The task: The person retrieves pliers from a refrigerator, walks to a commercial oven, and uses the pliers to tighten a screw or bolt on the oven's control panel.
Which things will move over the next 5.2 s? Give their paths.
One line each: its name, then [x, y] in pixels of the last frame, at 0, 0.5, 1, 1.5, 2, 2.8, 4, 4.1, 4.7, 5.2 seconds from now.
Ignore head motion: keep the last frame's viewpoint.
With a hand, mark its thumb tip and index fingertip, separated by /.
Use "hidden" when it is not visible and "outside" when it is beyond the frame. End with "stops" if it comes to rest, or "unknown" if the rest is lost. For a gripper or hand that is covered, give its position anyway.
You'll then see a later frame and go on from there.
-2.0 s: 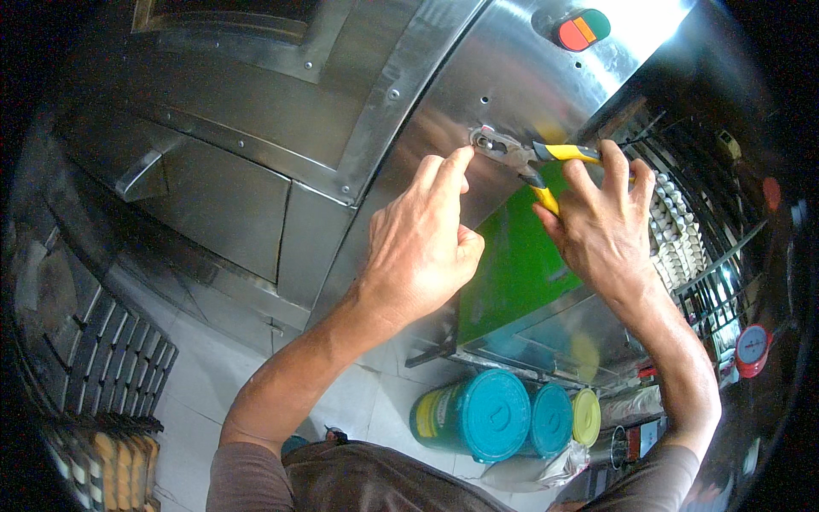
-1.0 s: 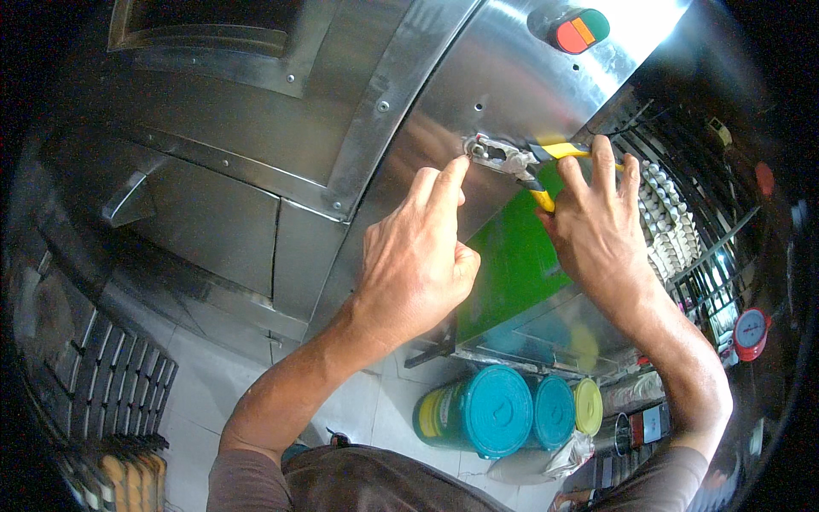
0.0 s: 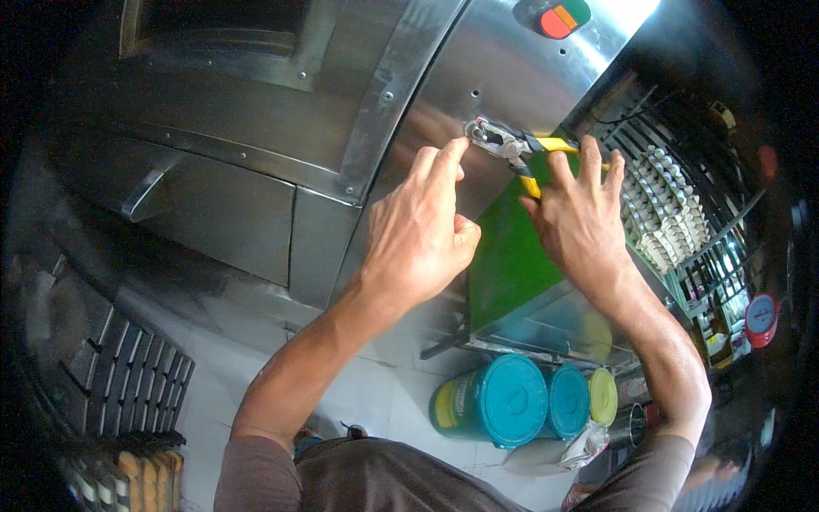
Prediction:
yellow-handled pliers: [525, 151] [548, 257] [454, 378] [439, 387] [435, 398] hidden [320, 428] [324, 433] [310, 447] [313, 463]
steel oven door with handle: [173, 202] [173, 202] [173, 202] [173, 202] [173, 202] [173, 202] [173, 202] [157, 189] [155, 197] [143, 234]
left hand: [453, 216]/[460, 146] [472, 172]/[458, 120] [490, 134]/[479, 125] [408, 230]/[394, 212] [404, 226]/[397, 219] [640, 422]/[661, 422] [119, 188]/[132, 189] [123, 182]/[132, 182] [122, 171]/[129, 176] [103, 228]/[106, 234]
right hand: [533, 206]/[552, 185] [531, 292]/[542, 291] [452, 389]/[458, 392] [439, 400]/[446, 399] [435, 410]/[443, 410] [423, 419]/[429, 417] [285, 425]/[297, 425] [287, 427]/[300, 427] [305, 450]/[319, 449] [312, 474]/[328, 476]

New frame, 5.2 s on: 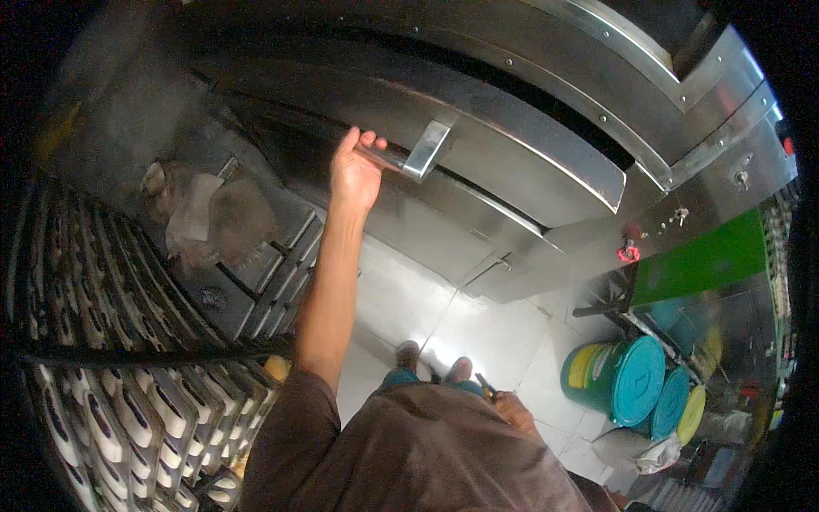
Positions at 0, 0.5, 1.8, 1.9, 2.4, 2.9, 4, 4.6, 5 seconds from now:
yellow-handled pliers: [488, 389] [485, 382] [482, 389] [482, 391] [489, 387] [526, 323] [431, 336] [465, 348] [563, 379]
steel oven door with handle: [409, 143] [402, 153] [405, 158] [419, 139] [439, 115] [457, 114] stops
left hand: [358, 128]/[361, 135] [346, 149]/[352, 160] [347, 159]/[354, 163] [344, 143]/[354, 147] [359, 91]/[371, 96] [393, 120]/[416, 130] [436, 313]/[437, 324] [475, 325]/[475, 336] [575, 358]/[569, 367]
right hand: [485, 399]/[494, 404] [480, 392]/[487, 398] [480, 391]/[489, 401] [478, 393]/[488, 402] [484, 395]/[488, 407] [515, 342]/[519, 351] [619, 237]/[630, 251] [617, 255]/[633, 262] [562, 395]/[569, 376]

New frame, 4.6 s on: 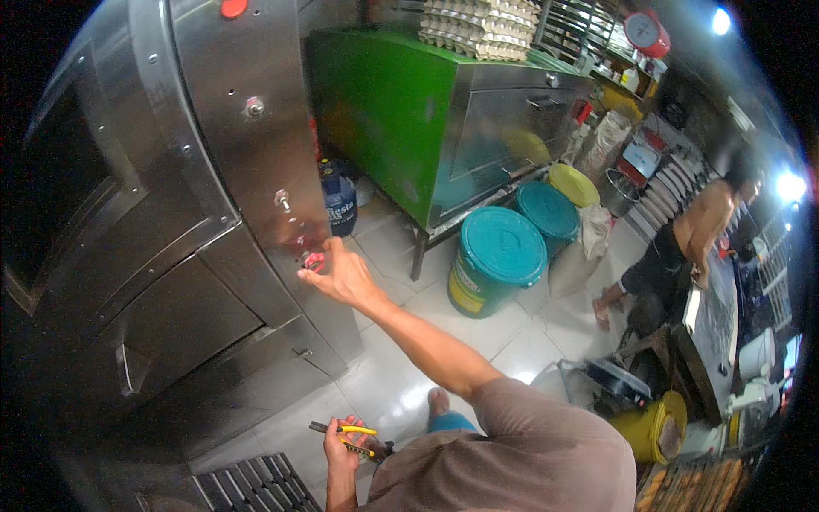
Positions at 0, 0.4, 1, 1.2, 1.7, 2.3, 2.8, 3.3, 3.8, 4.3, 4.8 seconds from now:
yellow-handled pliers: [348, 436] [413, 373] [464, 333] [469, 305] [478, 298] [482, 299] [494, 307] [499, 320] [495, 312] [514, 316] [514, 301]
left hand: [331, 419]/[342, 423] [413, 337]/[423, 343] [490, 296]/[485, 303] [491, 269]/[489, 274] [498, 261]/[497, 268] [507, 265]/[505, 273] [525, 271]/[525, 278] [554, 263]/[556, 266] [532, 274]/[536, 271] [542, 274]/[539, 284] [544, 259]/[539, 265]
right hand: [309, 275]/[333, 252] [438, 370]/[430, 348] [477, 321]/[480, 308] [479, 283]/[481, 273] [489, 268]/[492, 262] [513, 260]/[506, 272] [534, 267]/[523, 278] [524, 289]/[513, 298] [524, 280]/[512, 294] [548, 285]/[534, 289] [553, 271]/[541, 277]

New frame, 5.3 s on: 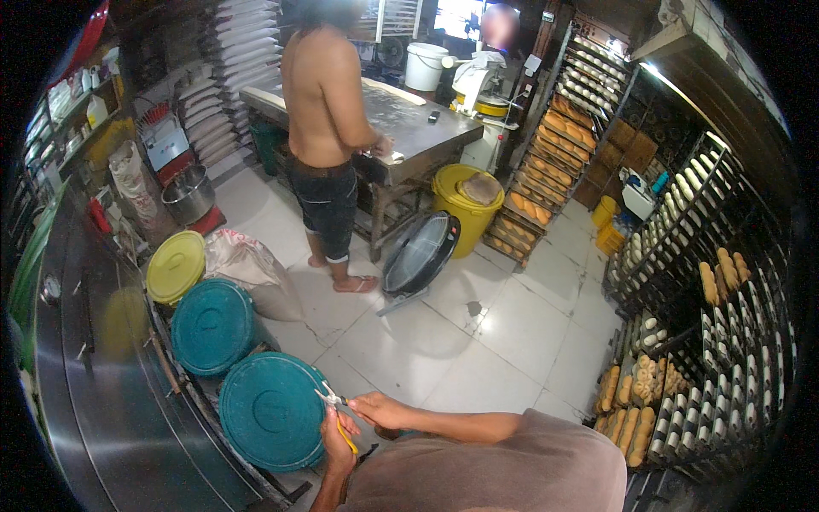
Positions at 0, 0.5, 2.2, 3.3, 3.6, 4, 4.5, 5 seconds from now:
yellow-handled pliers: [339, 412] [325, 423] hidden hidden hidden hidden hidden hidden
left hand: [329, 407]/[344, 422] [315, 414]/[333, 410] outside/[401, 511] [401, 497]/[399, 498] [436, 478]/[436, 478] [482, 451]/[480, 450] [533, 416]/[529, 415] [536, 429]/[533, 427]
right hand: [349, 401]/[362, 417] [332, 410]/[334, 418] unknown

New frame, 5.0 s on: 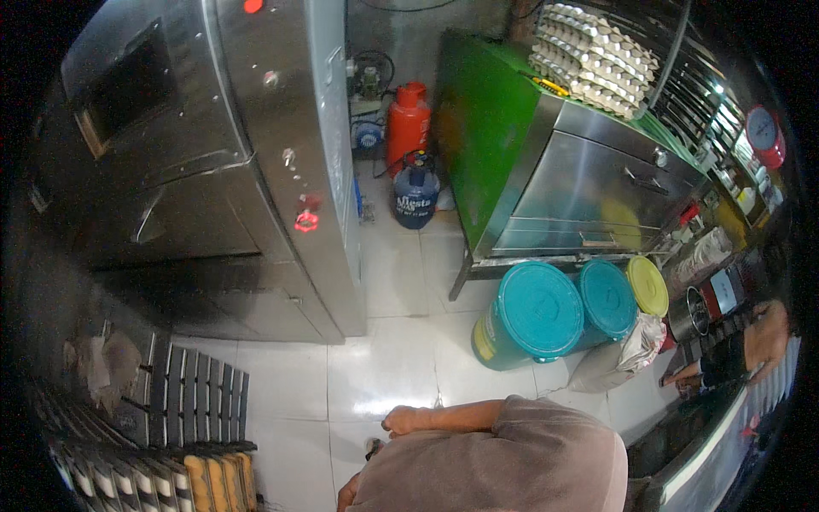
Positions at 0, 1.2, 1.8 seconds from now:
left hand: [373, 473]/[372, 475] [398, 476]/[401, 475] [386, 494]/[386, 490]
right hand: [393, 435]/[395, 428] [402, 422]/[398, 416] [367, 455]/[368, 446]

